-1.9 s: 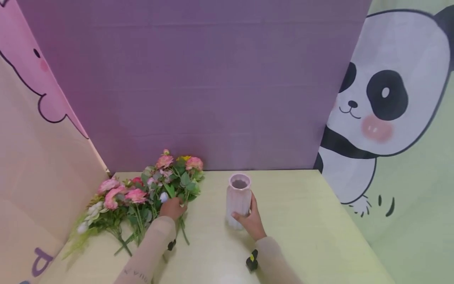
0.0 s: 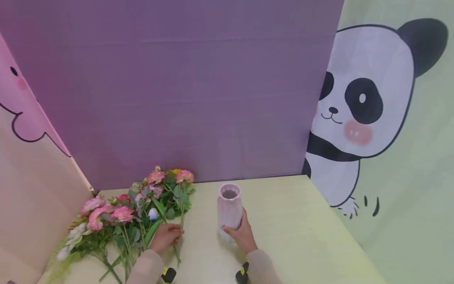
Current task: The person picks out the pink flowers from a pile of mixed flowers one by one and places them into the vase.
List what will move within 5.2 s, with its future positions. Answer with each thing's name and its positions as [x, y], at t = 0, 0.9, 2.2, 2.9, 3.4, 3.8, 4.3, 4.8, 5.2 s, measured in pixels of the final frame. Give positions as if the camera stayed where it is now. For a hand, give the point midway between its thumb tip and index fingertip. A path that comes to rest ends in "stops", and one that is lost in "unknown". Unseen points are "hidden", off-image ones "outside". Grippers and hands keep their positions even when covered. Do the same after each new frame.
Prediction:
coral-pink flower stem: [181, 192] [179, 188] [172, 182] [175, 181] [184, 177] [197, 179] [216, 182] [227, 183] [232, 182]
left hand: [183, 230] [183, 231] [181, 231] [187, 231] [196, 231] [206, 235] [215, 242] [222, 244] [225, 244]
right hand: [231, 216] [231, 215] [232, 215] [247, 208] [246, 215] [235, 221] [220, 226] [222, 226] [226, 227]

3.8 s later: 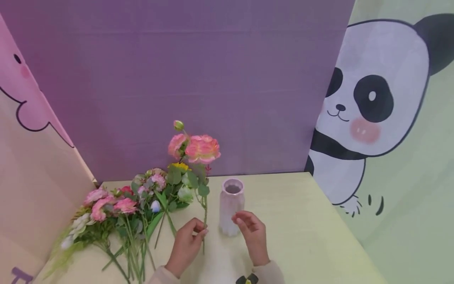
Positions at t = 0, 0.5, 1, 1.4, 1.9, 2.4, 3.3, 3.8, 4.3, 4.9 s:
coral-pink flower stem: [201, 174] [220, 178] [231, 178] [236, 177] [239, 176] [245, 173] [264, 167] [270, 159] [274, 150] [273, 142]
left hand: [208, 230] [217, 237] [224, 239] [227, 239] [231, 237] [231, 235] [211, 233] [190, 233] [171, 230] [155, 231]
right hand: [238, 216] [223, 222] [225, 221] [229, 222] [232, 221] [233, 219] [244, 208] [252, 199] [255, 187] [256, 179]

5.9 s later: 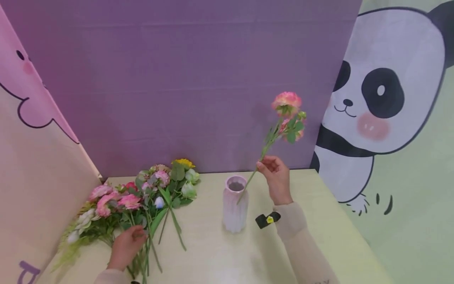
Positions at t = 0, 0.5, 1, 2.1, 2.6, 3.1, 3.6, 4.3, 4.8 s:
coral-pink flower stem: [279, 126] [280, 123] [281, 120] [279, 120] [269, 127] [259, 132] [250, 134] [250, 137] [244, 140]
left hand: [147, 231] [151, 230] [153, 228] [152, 226] [152, 225] [152, 225] stops
right hand: [261, 161] [261, 157] [261, 153] [259, 153] [252, 163] [248, 169] [245, 174] stops

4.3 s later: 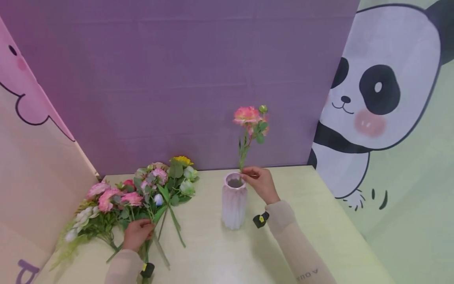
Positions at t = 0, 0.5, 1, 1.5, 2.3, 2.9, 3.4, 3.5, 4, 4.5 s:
coral-pink flower stem: [248, 135] [243, 138] [231, 135] stops
light pink flower stem: [149, 189] [149, 189] [151, 187] [161, 185] [166, 181] [174, 175] [184, 173] [185, 172] [198, 171] [220, 169]
left hand: [154, 224] [155, 223] [160, 225] [164, 220] [170, 217] [178, 218] [186, 219] [188, 220] [198, 224] [213, 221]
right hand: [243, 174] [242, 173] [250, 171] [255, 182] [252, 198] [249, 205] [242, 212] [241, 213] [232, 219] [227, 220]

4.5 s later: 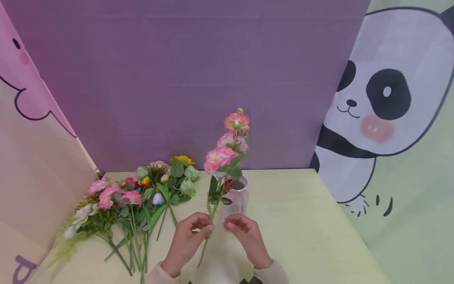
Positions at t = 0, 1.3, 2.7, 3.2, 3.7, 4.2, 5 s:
light pink flower stem: [222, 170] [237, 172] [233, 169] [242, 165] [263, 158] [274, 145] [281, 122]
left hand: [214, 224] [231, 223] [232, 220] [217, 226] [186, 231] [163, 234] [141, 231]
right hand: [228, 222] [227, 230] [228, 231] [232, 227] [243, 219] [254, 198] [258, 172]

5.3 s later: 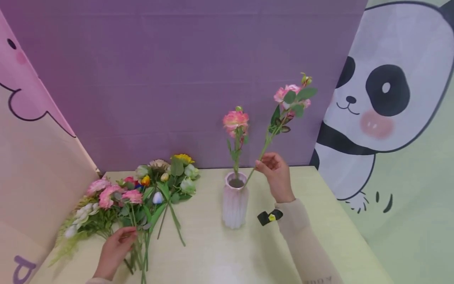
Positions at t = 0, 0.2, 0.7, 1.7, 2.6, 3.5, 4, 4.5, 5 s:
light pink flower stem: [285, 110] [286, 105] [281, 104] [259, 116] [256, 125] [255, 128] [252, 128] [245, 128] [245, 128]
right hand: [259, 160] [260, 155] [255, 157] [246, 169] [246, 174] [246, 173] [246, 172] [249, 173] [254, 181]

